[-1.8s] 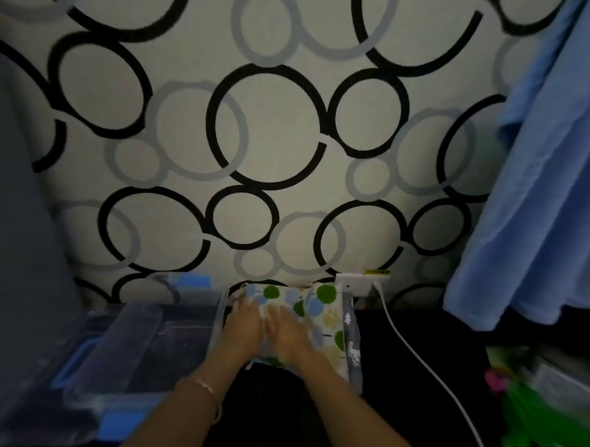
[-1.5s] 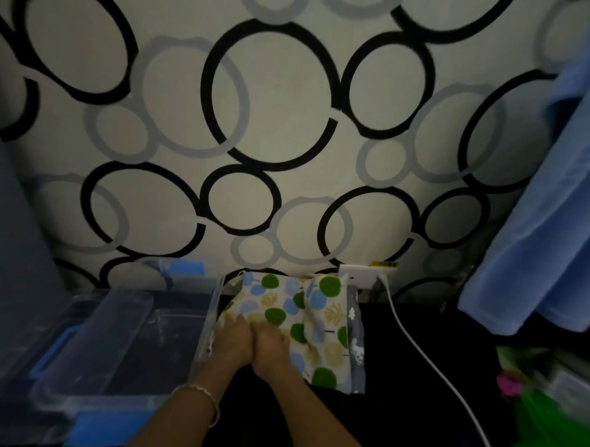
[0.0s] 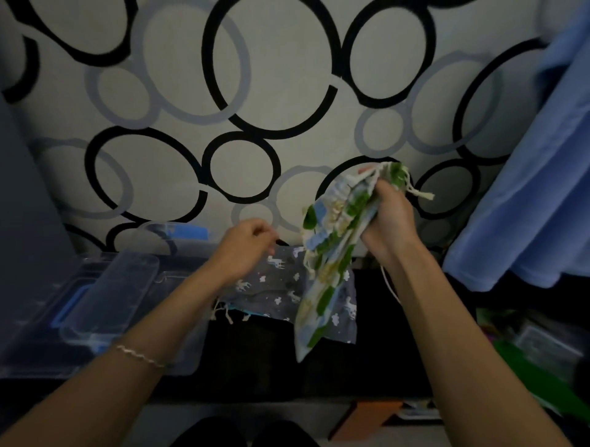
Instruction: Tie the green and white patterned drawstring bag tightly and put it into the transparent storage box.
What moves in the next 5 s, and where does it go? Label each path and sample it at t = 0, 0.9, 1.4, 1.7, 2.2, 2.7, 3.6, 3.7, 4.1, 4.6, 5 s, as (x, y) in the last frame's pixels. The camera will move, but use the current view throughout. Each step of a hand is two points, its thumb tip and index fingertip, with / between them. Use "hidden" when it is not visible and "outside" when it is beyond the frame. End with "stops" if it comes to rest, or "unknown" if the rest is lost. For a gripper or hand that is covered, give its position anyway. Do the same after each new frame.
green and white tree-patterned drawstring bag: (332, 253) (297, 291) (301, 293) (301, 301) (287, 315) (299, 310) stops
left hand: (272, 235)/(280, 236) (234, 239)/(236, 231) (235, 226)/(228, 240) (176, 197)/(182, 212) (283, 171)/(299, 183) (306, 176)/(299, 192) (309, 215)/(310, 228) (310, 215)/(308, 228) (305, 209)/(295, 226) (311, 205)/(312, 213) (306, 202)/(306, 219)
right hand: (360, 181)/(359, 182) (369, 222)/(352, 226) (380, 205)/(372, 211) (387, 209)/(378, 216) (303, 218)/(301, 209) (288, 194)/(281, 221) (302, 199)/(296, 218) (303, 199)/(299, 218) (301, 223)/(294, 208) (303, 221)/(302, 223) (302, 221)/(294, 192)

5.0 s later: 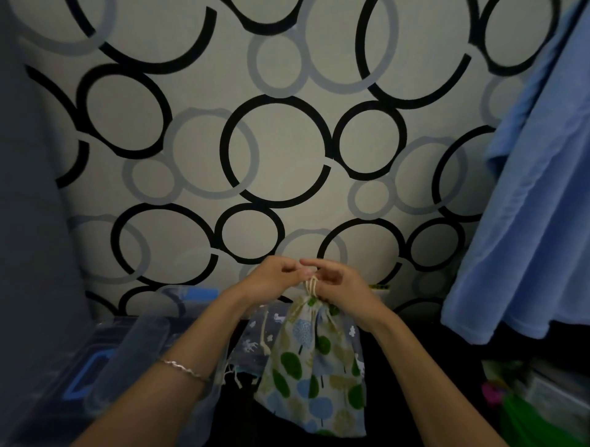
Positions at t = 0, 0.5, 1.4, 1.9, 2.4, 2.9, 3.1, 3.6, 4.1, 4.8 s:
left hand: (311, 269)/(311, 283) (310, 269)/(318, 279) (312, 290)/(310, 299) (303, 262)/(289, 262) (270, 295)/(271, 295) (318, 296)/(316, 299) (316, 292)/(316, 298) (315, 288)/(311, 291) (311, 281)/(314, 295) (313, 281)/(309, 292)
right hand: (308, 285)/(300, 260) (334, 245)/(322, 258) (330, 283)/(337, 282) (302, 276)/(296, 297) (320, 273)/(312, 284) (312, 293)/(310, 282) (318, 299)/(320, 282) (307, 288)/(312, 303) (307, 291)/(309, 292) (312, 279)/(309, 289)

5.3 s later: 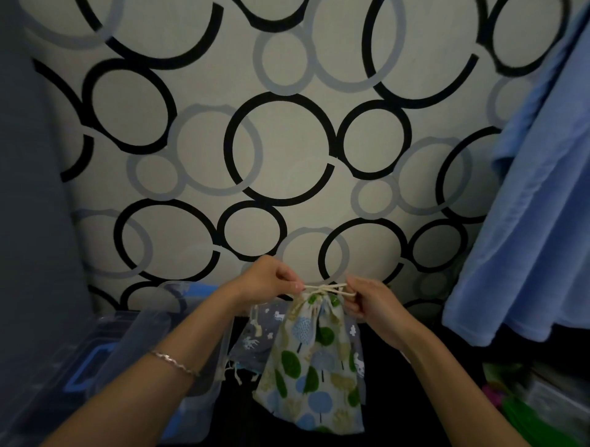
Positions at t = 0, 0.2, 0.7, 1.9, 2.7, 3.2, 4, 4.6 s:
green and white tree-patterned drawstring bag: (313, 367) (311, 367) (310, 375) stops
left hand: (304, 287)/(306, 289) (302, 288)/(303, 294) (309, 287)/(313, 288) (309, 284)/(297, 277) (312, 303)/(307, 310) (306, 297)/(294, 315) (292, 289)/(299, 291) (300, 312)/(301, 316)
right hand: (346, 278)/(352, 299) (349, 283)/(356, 309) (311, 302)/(332, 318) (300, 309)/(299, 315) (302, 311)/(299, 320) (299, 310)/(301, 311) (337, 303)/(350, 316) (316, 343)/(317, 292)

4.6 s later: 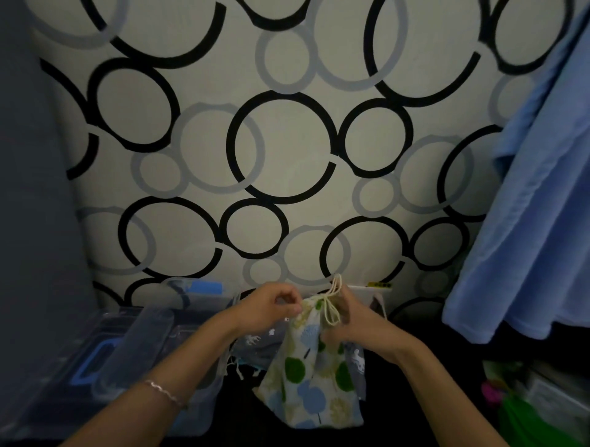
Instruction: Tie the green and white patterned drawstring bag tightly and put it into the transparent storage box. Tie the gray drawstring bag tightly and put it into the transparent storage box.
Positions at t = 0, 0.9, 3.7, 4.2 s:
green and white tree-patterned drawstring bag: (309, 371) (152, 236) (184, 355) (179, 347)
left hand: (301, 308)/(301, 312) (171, 229)/(244, 252) (180, 385)/(183, 371) (215, 309)/(211, 317)
right hand: (316, 338)/(317, 289) (213, 176)/(209, 160) (185, 360)/(180, 329) (259, 274)/(253, 275)

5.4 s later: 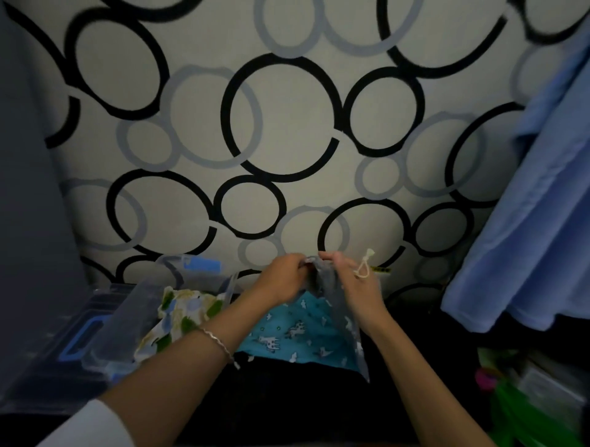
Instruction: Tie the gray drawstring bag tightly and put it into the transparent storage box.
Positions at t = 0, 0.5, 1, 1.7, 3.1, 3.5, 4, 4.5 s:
gray unicorn-print drawstring bag: (339, 309) (367, 288) (304, 341) (290, 364) (295, 355) stops
left hand: (312, 269)/(307, 280) (301, 258)/(301, 262) (237, 216)/(243, 224) (277, 175)/(285, 181) (318, 255)/(316, 271) (321, 256)/(324, 270) (310, 265)/(314, 276) (321, 260)/(311, 274)
right hand: (336, 253)/(319, 256) (453, 199)/(396, 221) (441, 227)/(430, 260) (303, 265)/(297, 240) (314, 231)/(299, 245) (314, 236)/(310, 264) (315, 271)/(312, 270) (319, 255)/(309, 263)

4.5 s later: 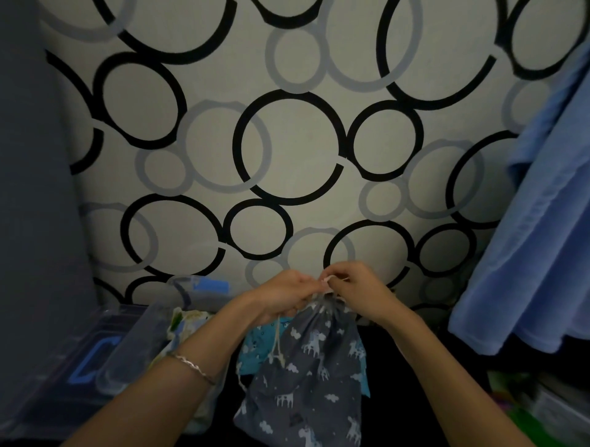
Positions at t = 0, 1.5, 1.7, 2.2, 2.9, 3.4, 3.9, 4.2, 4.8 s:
left hand: (330, 282)/(321, 296) (317, 270)/(306, 274) (315, 270)/(310, 276) (315, 274)/(306, 277) (297, 275)/(300, 287) (315, 277)/(314, 284) (317, 286)/(324, 287) (317, 294)/(322, 282) (317, 293)/(319, 284)
right hand: (328, 277)/(318, 286) (320, 269)/(312, 261) (320, 268)/(312, 262) (316, 258)/(321, 278) (357, 272)/(363, 281) (325, 295)/(313, 299) (316, 274)/(312, 295) (319, 273)/(317, 295) (320, 278)/(328, 295)

